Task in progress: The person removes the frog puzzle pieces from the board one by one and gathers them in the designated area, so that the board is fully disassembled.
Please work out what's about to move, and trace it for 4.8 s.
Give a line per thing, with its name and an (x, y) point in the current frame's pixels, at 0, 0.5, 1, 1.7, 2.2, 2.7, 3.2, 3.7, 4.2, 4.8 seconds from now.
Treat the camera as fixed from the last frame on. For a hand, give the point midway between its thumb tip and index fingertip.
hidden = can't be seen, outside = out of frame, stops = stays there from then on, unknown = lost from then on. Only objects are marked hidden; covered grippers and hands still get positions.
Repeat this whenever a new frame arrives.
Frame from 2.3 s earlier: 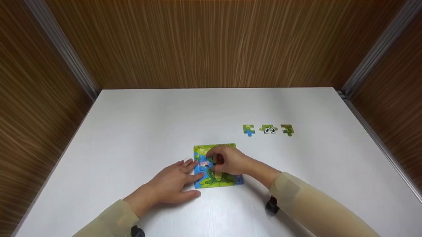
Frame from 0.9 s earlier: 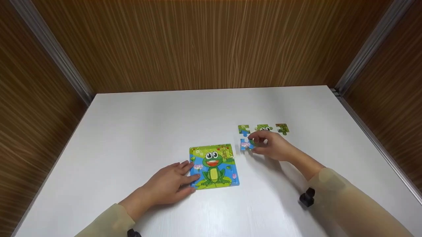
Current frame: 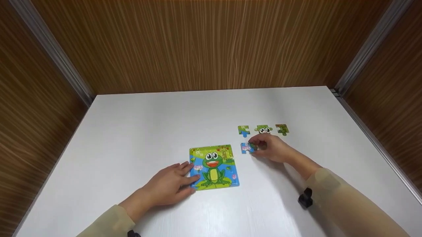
right hand: (254, 148) (254, 147) (254, 144) (232, 145) (218, 162) stops

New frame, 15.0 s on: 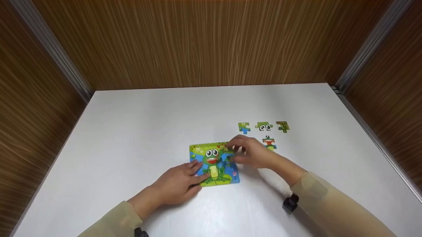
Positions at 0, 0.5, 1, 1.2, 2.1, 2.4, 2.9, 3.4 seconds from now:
blue and green puzzle piece with lily pad: (228, 157) (253, 136) (277, 134) (282, 136) (287, 143) stops
right hand: (232, 152) (260, 135) (285, 132) (290, 134) (295, 141) stops

